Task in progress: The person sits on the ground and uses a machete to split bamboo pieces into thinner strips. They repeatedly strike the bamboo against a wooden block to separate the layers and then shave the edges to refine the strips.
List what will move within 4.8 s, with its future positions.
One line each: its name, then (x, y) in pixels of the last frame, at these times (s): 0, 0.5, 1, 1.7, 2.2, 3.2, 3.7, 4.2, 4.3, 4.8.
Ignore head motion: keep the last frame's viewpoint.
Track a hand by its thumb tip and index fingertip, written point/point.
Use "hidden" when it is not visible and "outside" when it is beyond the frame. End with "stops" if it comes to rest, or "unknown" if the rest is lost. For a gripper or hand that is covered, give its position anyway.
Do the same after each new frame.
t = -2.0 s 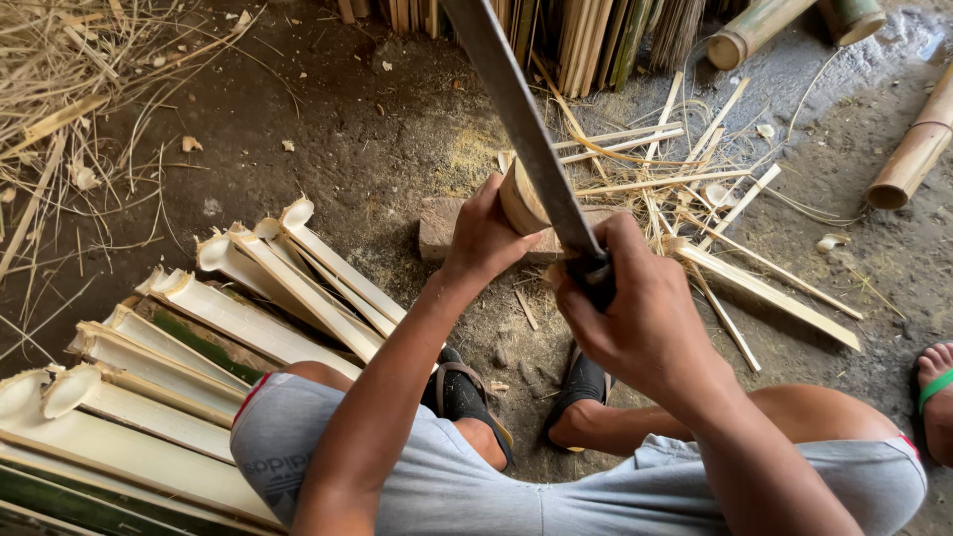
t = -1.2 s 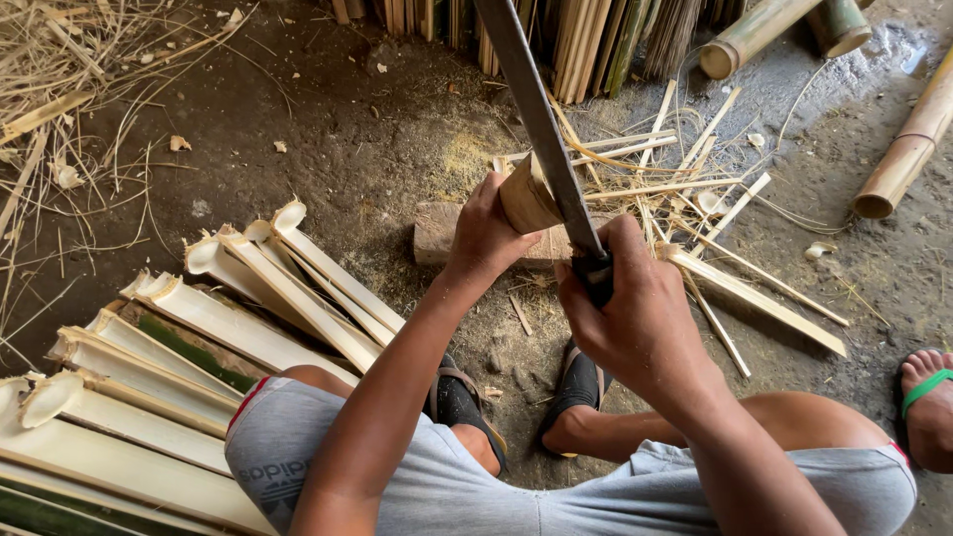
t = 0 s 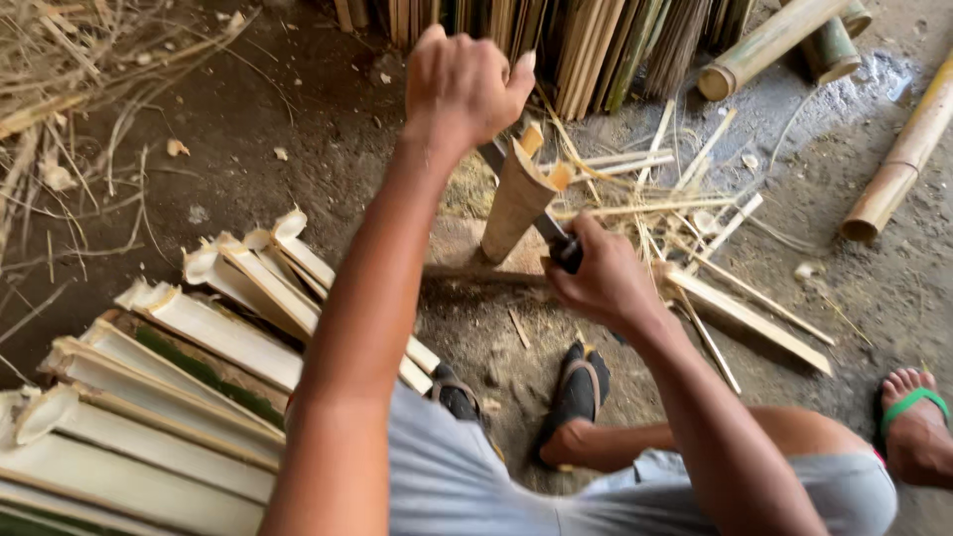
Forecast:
machete: (539, 220) (526, 210) (524, 209) (499, 247) (489, 261) (499, 246) (504, 227) (507, 252) (493, 266) (525, 260)
wide tan bamboo piece: (517, 205) (530, 165) (578, 126) (615, 162) (450, 120) (438, 124) (426, 118) (470, 114) (469, 109) (450, 109)
left hand: (518, 48)/(484, 84) (511, 100)/(474, 121) (524, 108)/(491, 130) (504, 133)/(507, 138) (487, 104)/(467, 67) (464, 96)/(461, 83) (455, 86)/(453, 76) (492, 86)/(486, 75) (486, 82)/(483, 71) (468, 91)/(475, 88)
right hand: (554, 258)/(569, 246) (532, 244)/(547, 233) (537, 246)/(547, 236) (513, 289)/(523, 281) (490, 295)/(500, 285) (499, 283)/(509, 278) (500, 286)/(513, 278) (495, 294)/(507, 290) (491, 306)/(504, 302) (520, 318)/(529, 313)

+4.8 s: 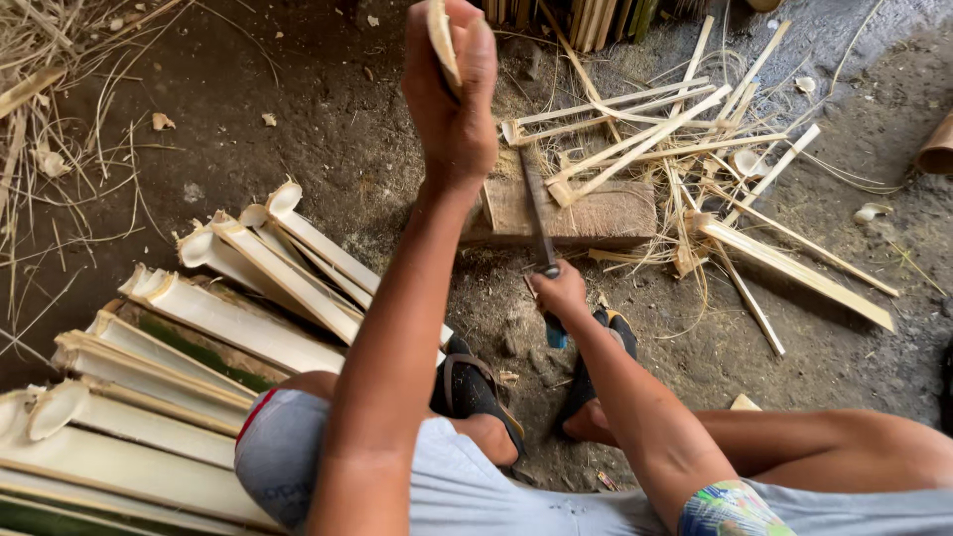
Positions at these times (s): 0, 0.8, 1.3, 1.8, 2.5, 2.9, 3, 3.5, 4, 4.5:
machete: (539, 220) (482, 248) (454, 246) (506, 236) (524, 234) (437, 221) (474, 226) (417, 241) (419, 223) (509, 247)
wide tan bamboo piece: (447, 67) (442, 226) (431, 195) (402, 194) (428, 197) (452, 223) (447, 215) (416, 210) (415, 197) (401, 210)
left hand: (468, 43)/(477, 37) (398, 203)/(376, 163) (367, 196)/(327, 176) (322, 182)/(289, 162) (373, 191)/(339, 160) (410, 225)/(365, 200) (407, 230)/(361, 204) (339, 209)/(294, 183) (332, 206)/(294, 175) (316, 203)/(291, 175)
right hand: (534, 283)/(543, 277) (507, 344)/(527, 321) (497, 323)/(505, 296) (514, 302)/(521, 280) (535, 302)/(547, 277) (503, 330)/(515, 301) (505, 337)/(516, 310) (491, 319)/(496, 296) (502, 305)/(506, 279) (524, 310)/(523, 292)

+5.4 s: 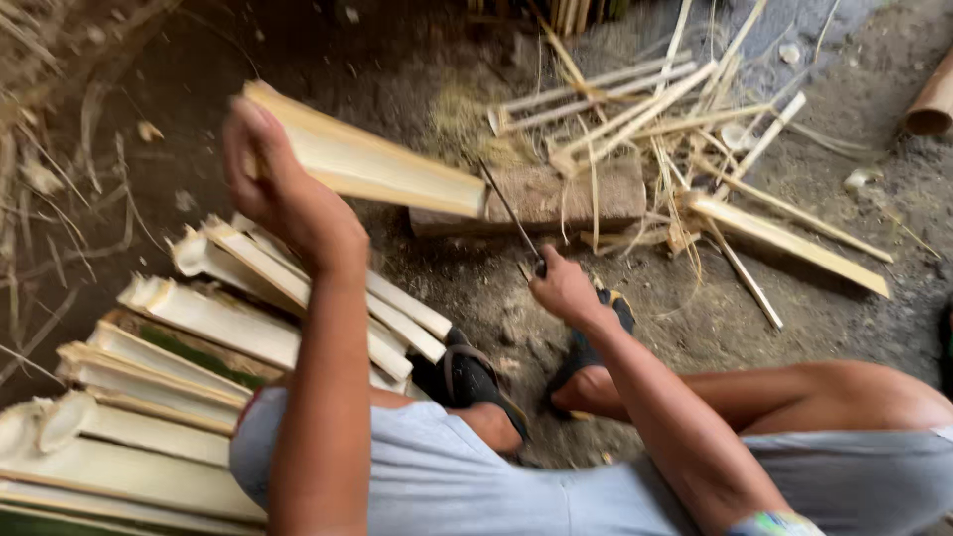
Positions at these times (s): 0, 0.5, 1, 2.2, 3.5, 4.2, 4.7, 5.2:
machete: (517, 226) (422, 186) (470, 196) (445, 198) (403, 187) (504, 226) (483, 194) (462, 165)
wide tan bamboo piece: (369, 164) (397, 181) (362, 166) (401, 179) (373, 161) (355, 156) (376, 111) (378, 101)
left hand: (247, 117)/(274, 103) (298, 168)/(331, 160) (226, 145)/(268, 151) (293, 145)/(322, 154) (242, 145)/(281, 138) (223, 132)/(251, 93) (374, 96)/(338, 62) (374, 103)/(337, 79)
right hand: (536, 281)/(542, 259) (462, 291)/(482, 269) (491, 261)/(500, 248) (504, 287)/(520, 272) (485, 297)/(492, 278) (514, 274)/(522, 255) (521, 279)/(533, 269) (489, 272)/(502, 261)

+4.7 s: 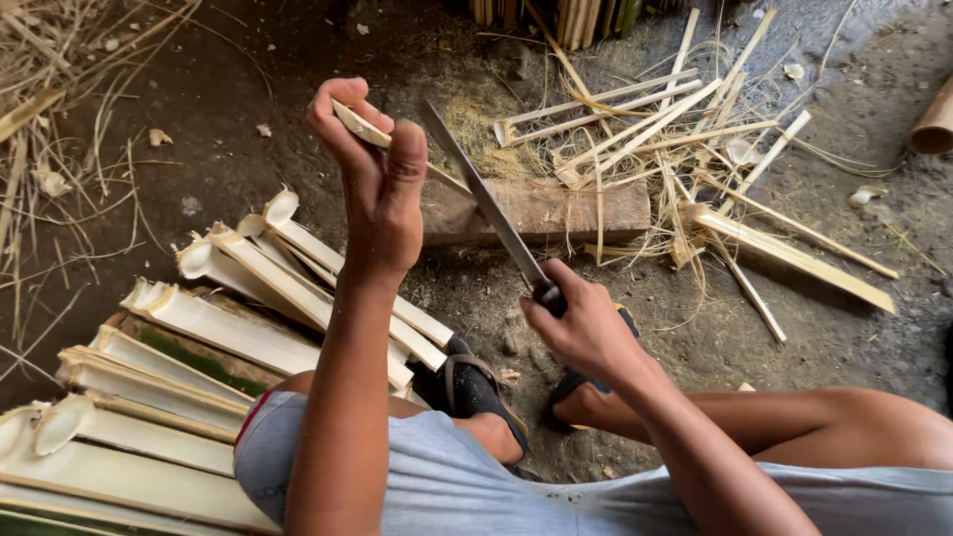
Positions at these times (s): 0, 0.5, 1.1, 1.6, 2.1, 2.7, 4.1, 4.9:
machete: (499, 223) (481, 199) (479, 206) (505, 230) (496, 186) (517, 218) (561, 229) (530, 235)
wide tan bamboo piece: (399, 149) (402, 141) (391, 134) (386, 134) (429, 138) (404, 139) (391, 127) (400, 177)
left hand: (399, 137)/(363, 99) (398, 144)/(361, 116) (363, 99)/(338, 89) (362, 82)/(341, 76) (435, 112)/(384, 104) (351, 70)/(316, 81) (443, 139)/(457, 134) (317, 110)/(354, 118)
right hand: (534, 311)/(547, 301) (505, 308)/(517, 297) (524, 305)/(533, 292) (541, 297)/(550, 288) (507, 292)/(518, 277) (525, 285)/(530, 268) (564, 289)/(573, 267) (538, 287)/(544, 263)

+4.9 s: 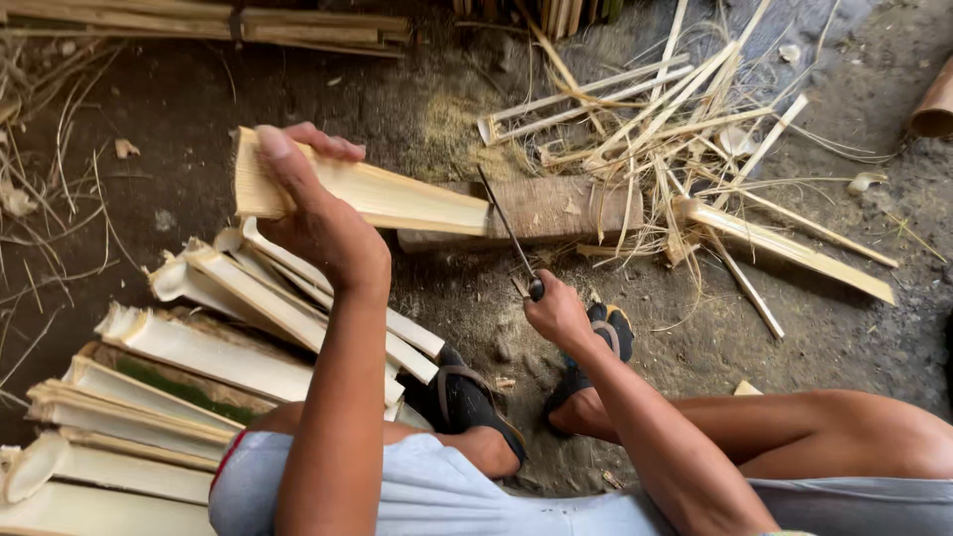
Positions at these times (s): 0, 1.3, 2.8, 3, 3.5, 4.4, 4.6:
machete: (511, 235) (472, 195) (493, 246) (517, 231) (514, 238) (519, 266) (519, 266)
wide tan bamboo piece: (365, 194) (387, 139) (348, 143) (338, 159) (374, 147) (836, 345) (762, 447)
left hand: (264, 127)/(309, 132) (402, 117)/(345, 79) (312, 94)/(215, 84) (313, 92)/(209, 81) (408, 152)/(392, 120) (761, 325)/(746, 326) (728, 373)/(723, 374)
right hand: (522, 289)/(527, 264) (509, 296)/(512, 265) (508, 284)/(508, 251) (534, 283)/(535, 258) (525, 308)/(549, 262) (755, 437)/(805, 396) (693, 510)/(732, 502)

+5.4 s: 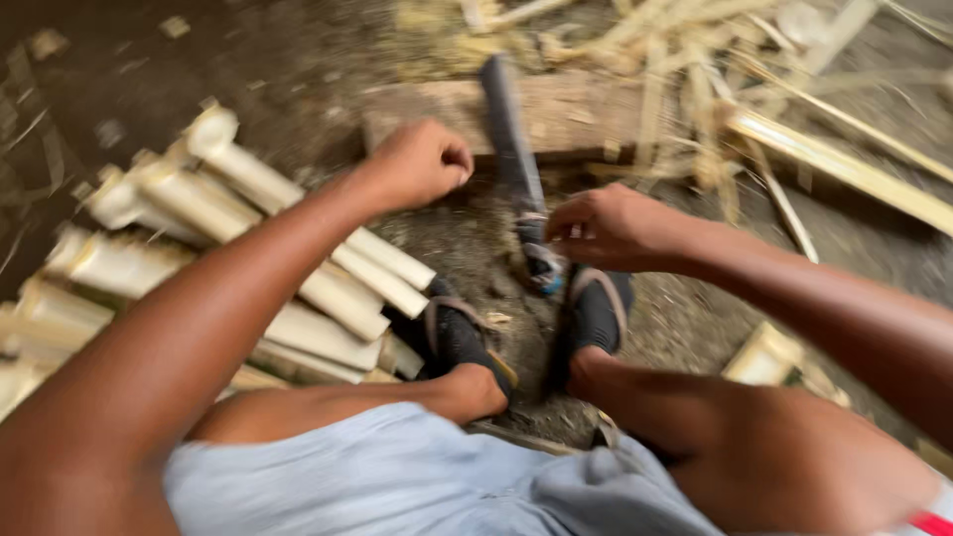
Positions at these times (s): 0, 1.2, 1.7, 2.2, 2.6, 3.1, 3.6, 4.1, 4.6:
machete: (520, 176) (516, 163) (491, 159) (501, 176) (509, 183) (550, 110) (632, 193) (551, 103) (518, 127)
narrow bamboo piece: (305, 205) outside (395, 75) (410, 67) (403, 70) (439, 88) (420, 117) (487, 125) (506, 159)
round white bamboo node cup: hidden hidden (501, 151) (501, 151) (501, 151) (501, 151) (661, 131) (669, 151) (693, 211)
left hand: (464, 178)/(471, 176) (306, 11)/outside outside (395, 26)/(390, 16) (398, 27)/(395, 15) (460, 79)/(433, 66) (458, 136)/(410, 85) (511, 161)/(484, 134) (524, 195)/(498, 124)
right hand: (569, 249)/(557, 241) (503, 221)/(525, 200) (505, 231)/(518, 210) (507, 210)/(518, 201) (515, 222)/(524, 213) (553, 191)/(561, 172) (606, 236)/(625, 227) (562, 265)/(568, 204) (548, 318)/(544, 273)

